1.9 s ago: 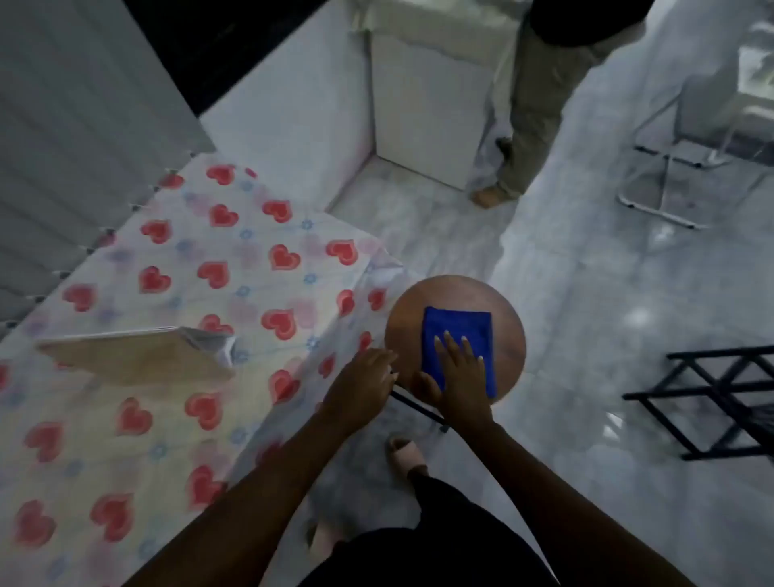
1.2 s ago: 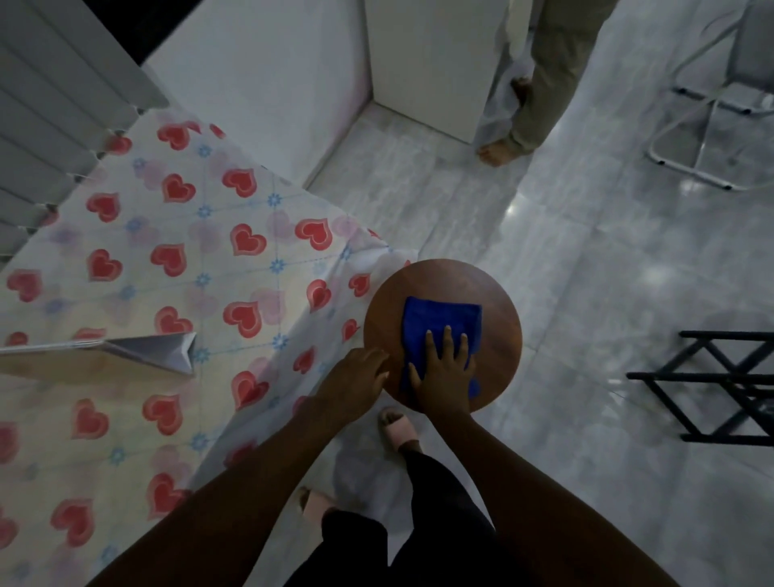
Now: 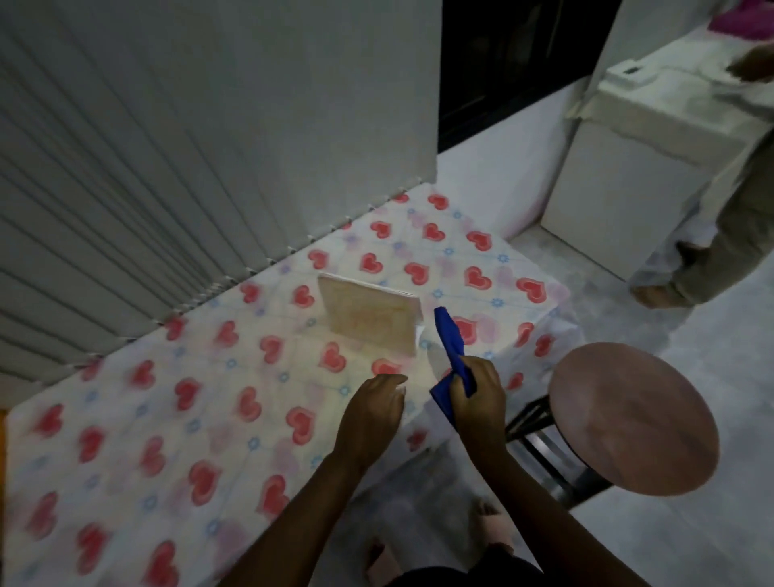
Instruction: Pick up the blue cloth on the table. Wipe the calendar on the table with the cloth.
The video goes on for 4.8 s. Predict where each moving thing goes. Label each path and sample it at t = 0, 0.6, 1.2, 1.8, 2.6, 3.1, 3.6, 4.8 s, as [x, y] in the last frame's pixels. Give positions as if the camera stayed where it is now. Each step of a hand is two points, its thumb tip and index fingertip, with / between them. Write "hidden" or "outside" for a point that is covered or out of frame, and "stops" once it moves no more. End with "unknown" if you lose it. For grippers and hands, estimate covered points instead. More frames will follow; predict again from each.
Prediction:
blue cloth: [453, 359] [429, 316] [421, 292] [378, 258] [309, 333] [319, 348] [299, 363] [282, 342]
cream desk calendar: [371, 315] [371, 315] [373, 313] [343, 312] [311, 383] [311, 392] [311, 396] [304, 351]
left hand: [402, 398]/[406, 388] [320, 316]/[322, 309] [323, 295]/[331, 302] [289, 300]/[300, 298] [248, 388]/[258, 380] [248, 394]/[254, 385] [247, 392]/[250, 384] [240, 360]/[248, 348]
right hand: [458, 381]/[456, 364] [432, 343]/[431, 320] [423, 307]/[425, 291] [389, 275]/[382, 256] [311, 362]/[308, 333] [306, 385]/[302, 362] [291, 394]/[278, 372] [265, 372]/[254, 340]

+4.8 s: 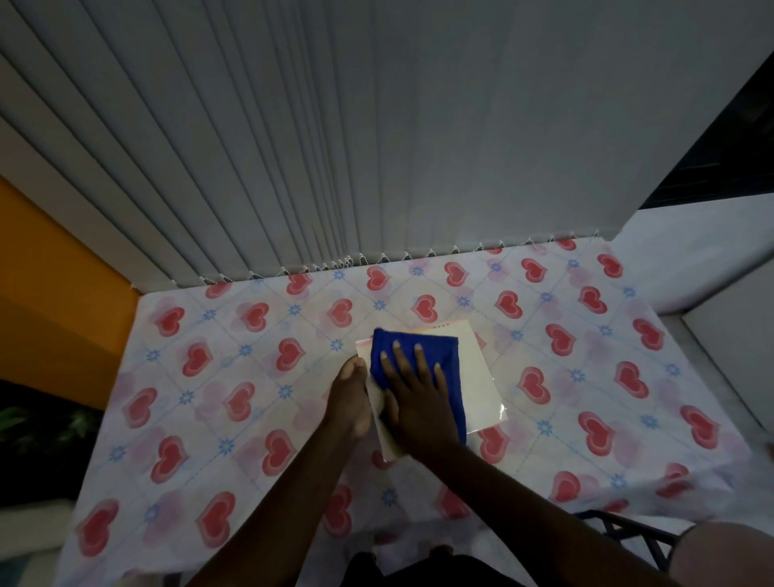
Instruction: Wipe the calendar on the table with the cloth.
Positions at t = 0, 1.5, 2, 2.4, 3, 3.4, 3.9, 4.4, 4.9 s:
blue cloth: [420, 375] [460, 345] [456, 337] [429, 368] [409, 385] [437, 355] [426, 371] [462, 336] [429, 347]
cream desk calendar: [431, 387] [420, 369] [423, 373] [425, 381] [426, 370] [434, 359] [430, 369] [420, 356] [423, 353]
left hand: [363, 364]/[375, 355] [351, 340]/[364, 332] [352, 343]/[366, 336] [354, 349]/[364, 339] [350, 347]/[365, 341] [357, 340]/[372, 329] [355, 346]/[367, 335] [346, 338]/[357, 328] [349, 344]/[360, 333]
right hand: [386, 392]/[387, 353] [424, 357]/[430, 315] [420, 351]/[426, 311] [391, 395]/[392, 354] [377, 430]/[367, 389] [403, 385]/[397, 345] [387, 402]/[387, 357] [428, 344]/[434, 307] [393, 366]/[393, 325]

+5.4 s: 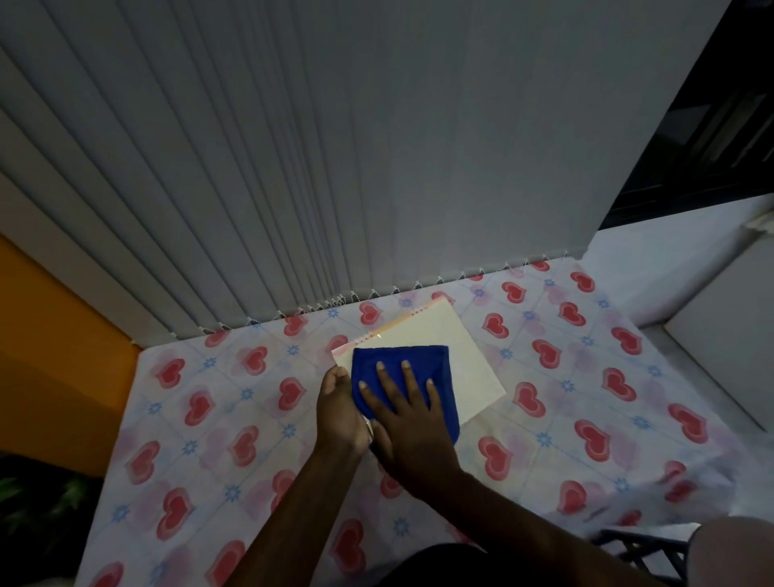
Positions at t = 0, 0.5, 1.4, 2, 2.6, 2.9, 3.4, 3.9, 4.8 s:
blue cloth: [405, 387] [433, 365] [414, 384] [439, 361] [442, 369] [439, 367] [444, 378] [438, 390] [613, 499]
cream desk calendar: [420, 375] [412, 376] [419, 388] [399, 396] [394, 399] [390, 389] [381, 392] [376, 395] [367, 396]
left hand: [348, 375]/[358, 368] [334, 365]/[345, 355] [346, 370]/[361, 359] [335, 375]/[348, 366] [337, 384]/[342, 372] [335, 376]/[342, 366] [324, 383]/[333, 374] [320, 394]/[325, 384] [547, 483]/[549, 480]
right hand: [374, 424]/[368, 383] [400, 392]/[396, 352] [389, 421]/[379, 383] [435, 375]/[443, 339] [453, 378]/[449, 351] [452, 374]/[447, 352] [459, 391]/[451, 368] [452, 404]/[446, 378] [622, 524]/[620, 490]

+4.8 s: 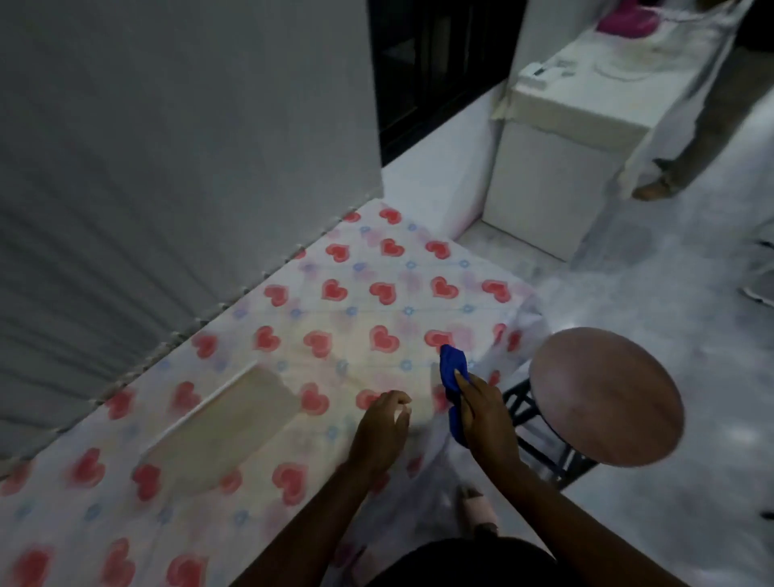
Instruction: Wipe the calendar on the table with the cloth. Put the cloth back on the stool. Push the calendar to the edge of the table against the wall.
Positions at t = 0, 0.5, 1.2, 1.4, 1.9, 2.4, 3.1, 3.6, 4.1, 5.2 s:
blue cloth: [453, 385] [604, 372] [609, 390] [600, 396] [600, 396] [600, 396] hidden hidden hidden hidden
cream desk calendar: [221, 433] [221, 433] [221, 433] [221, 433] [221, 433] [221, 433] [246, 420] [227, 397] [191, 356] [190, 353]
left hand: [405, 404]/[408, 400] [548, 384]/[550, 380] [546, 385]/[543, 376] [528, 376]/[524, 363] [385, 396]/[381, 382] [220, 481]/[218, 469] [169, 467]/[174, 459] [147, 437]/[151, 435] [116, 387]/[121, 392] [110, 376]/[117, 374]
right hand: [468, 399]/[457, 374] [607, 395]/[606, 372] [582, 394]/[587, 372] [554, 374]/[555, 354] [415, 381]/[410, 360] [292, 403]/[292, 386] [272, 391]/[272, 380] [248, 357]/[248, 356] [214, 316]/[213, 313] [206, 314]/[205, 310]

